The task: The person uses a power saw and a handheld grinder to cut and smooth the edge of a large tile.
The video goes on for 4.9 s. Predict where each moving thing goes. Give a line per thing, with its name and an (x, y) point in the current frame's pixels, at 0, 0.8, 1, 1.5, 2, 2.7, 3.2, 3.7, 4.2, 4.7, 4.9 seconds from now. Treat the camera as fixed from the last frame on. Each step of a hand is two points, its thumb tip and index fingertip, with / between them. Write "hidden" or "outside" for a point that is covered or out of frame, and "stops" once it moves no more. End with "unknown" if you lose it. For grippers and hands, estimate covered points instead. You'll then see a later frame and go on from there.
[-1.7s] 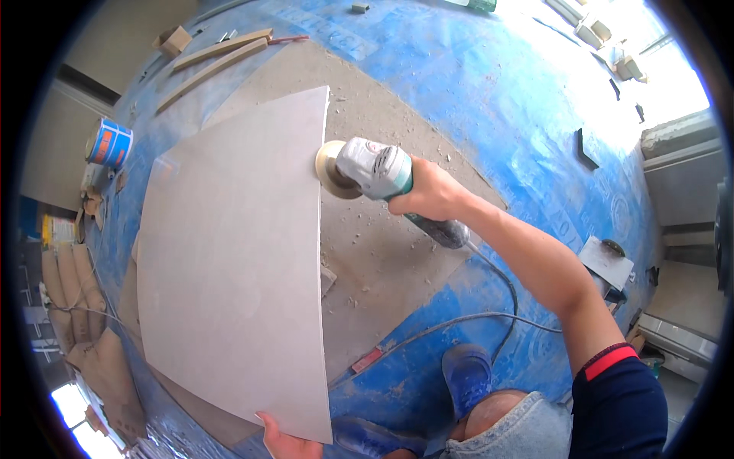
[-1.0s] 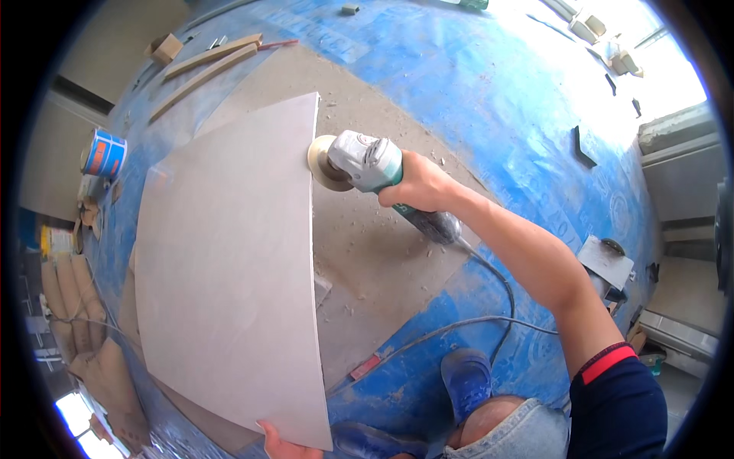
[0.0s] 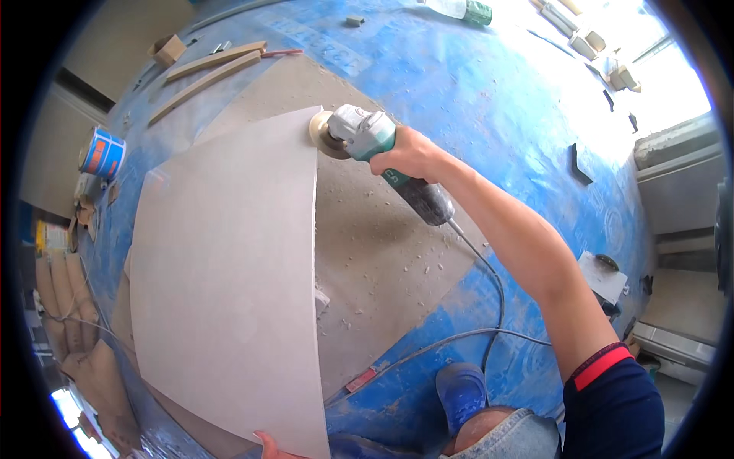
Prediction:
large light grey tile: (229, 281) (230, 281) (229, 280) (230, 280) (229, 282) (228, 285) (229, 292) (229, 301) (230, 302) (228, 311) (229, 314)
green corded angle grinder: (381, 155) (386, 153) (385, 147) (381, 157) (380, 204) (378, 325) (393, 326) (395, 351) (397, 307) (396, 386) (398, 350)
right hand: (375, 168)/(382, 155) (380, 167)/(387, 156) (377, 159)/(388, 150) (374, 174)/(385, 161) (384, 229)/(379, 194) (393, 346)/(390, 304) (412, 349)/(410, 311) (416, 372)/(409, 334) (412, 336)/(409, 293) (408, 403)/(401, 366) (417, 372)/(409, 334)

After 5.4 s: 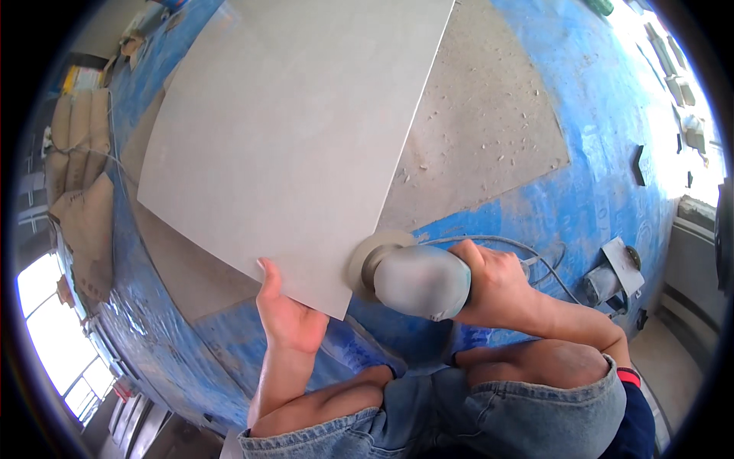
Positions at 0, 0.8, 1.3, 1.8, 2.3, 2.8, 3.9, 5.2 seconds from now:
large light grey tile: (287, 126) (283, 133) (279, 140) (275, 144) (276, 145) (279, 143) (256, 133) (238, 115)
green corded angle grinder: (434, 282) (426, 298) (421, 306) (425, 306) (429, 301) (425, 312) (411, 311) (373, 317)
left hand: (260, 256)/(297, 235) (260, 255)/(296, 233) (261, 253)/(300, 232) (262, 253)/(300, 232) (264, 253)/(301, 231) (264, 254)/(303, 234) (224, 255)/(263, 229) (183, 252)/(227, 221)
right hand: (441, 299)/(452, 261) (438, 310)/(444, 274) (437, 315)/(440, 275) (439, 311)/(445, 281) (441, 309)/(449, 280) (436, 312)/(446, 283) (412, 326)/(417, 278) (376, 335)/(390, 275)

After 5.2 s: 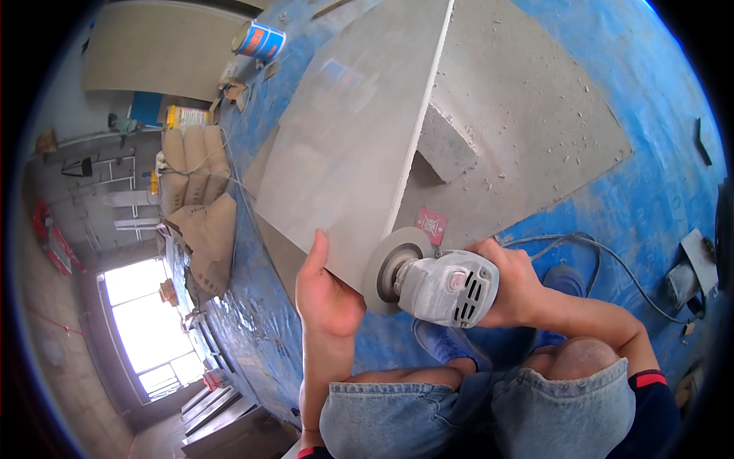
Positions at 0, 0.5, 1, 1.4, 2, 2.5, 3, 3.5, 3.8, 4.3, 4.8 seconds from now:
green corded angle grinder: (452, 289) (455, 280) (457, 278) (463, 258) (467, 235) (481, 181) (469, 239) (475, 223) (475, 229) (471, 251) (476, 228)
right hand: (455, 307)/(465, 254) (458, 305)/(467, 250) (460, 302)/(474, 246) (466, 287)/(480, 230) (476, 271)/(486, 213) (490, 228)/(496, 175) (484, 269)/(491, 213) (490, 260)/(498, 208) (485, 266)/(497, 213) (485, 279)/(493, 222) (489, 260)/(500, 206)

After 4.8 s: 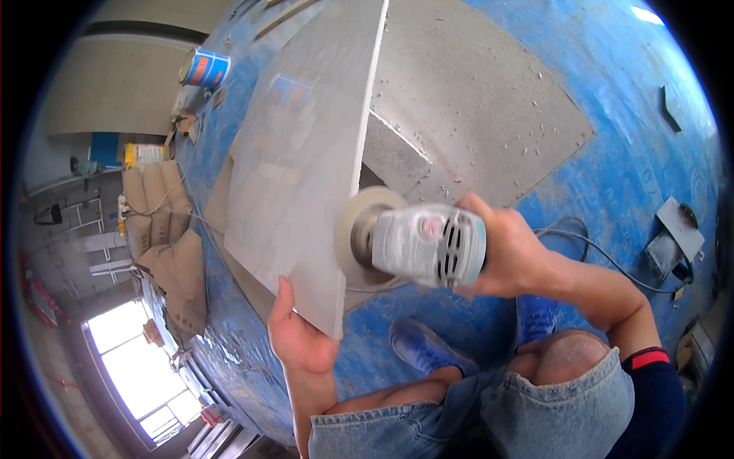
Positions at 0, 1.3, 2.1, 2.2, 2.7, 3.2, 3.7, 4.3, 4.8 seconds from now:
large light grey tile: (299, 168) (304, 129) (304, 130) (307, 129) (310, 128) (312, 126) (310, 129) (309, 128) (315, 131)
green corded angle grinder: (434, 246) (448, 84) (452, 32) (453, 26) (453, 15) (449, 27) (448, 52) (459, 108) (474, 156)
left hand: (277, 276)/(301, 259) (276, 285)/(299, 267) (286, 289)/(312, 273) (287, 290)/(314, 274) (289, 292)/(315, 275) (287, 294)/(312, 275) (290, 287)/(317, 272) (288, 281)/(310, 261) (300, 273)/(326, 251)
right hand: (452, 276)/(457, 218) (452, 109)/(445, 83) (441, 35)/(446, 37) (440, 26)/(445, 29) (438, 4)/(440, 12) (442, 4)/(425, 16) (447, 29)/(423, 39) (465, 85)/(425, 97) (483, 128)/(437, 145)

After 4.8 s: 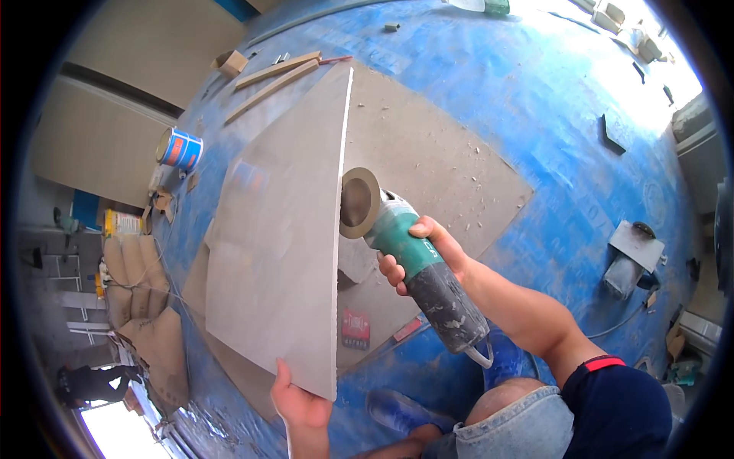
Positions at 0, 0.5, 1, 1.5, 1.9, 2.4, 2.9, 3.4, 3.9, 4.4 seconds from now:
large light grey tile: (279, 233) (291, 243) (295, 244) (298, 242) (302, 241) (302, 241) (302, 240) (307, 237) stops
green corded angle grinder: (411, 250) (428, 290) (450, 308) (450, 315) (453, 323) (454, 338) (458, 350) (472, 341) (534, 261) (479, 274)
left hand: (277, 357)/(297, 337) (294, 348)/(313, 328) (307, 339)/(326, 322) (314, 336)/(335, 317) (320, 336)/(342, 319) (324, 332)/(347, 321) (327, 329)/(351, 316) (335, 323)/(359, 312) (364, 319)/(381, 309) (469, 366)/(454, 368)
right hand: (417, 225)/(379, 245) (436, 260)/(405, 292) (457, 279)/(428, 315) (457, 278)/(427, 317) (460, 288)/(432, 327) (460, 306)/(438, 344) (462, 316)/(443, 356) (481, 309)/(460, 349) (538, 262)/(518, 259) (474, 283)/(477, 258)

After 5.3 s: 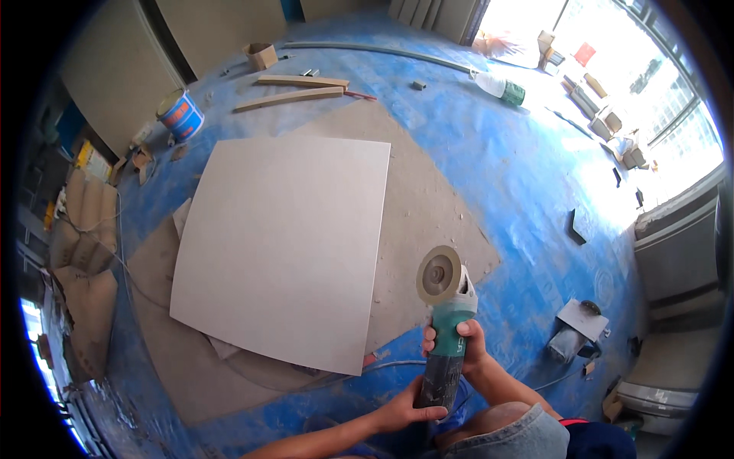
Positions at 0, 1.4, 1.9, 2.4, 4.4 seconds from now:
green corded angle grinder: (448, 327) hidden hidden (486, 249) hidden
left hand: (446, 408)/(440, 380) (417, 375)/(408, 365) (422, 360)/(417, 351) (412, 383)/(403, 370) (280, 327)/(245, 317)

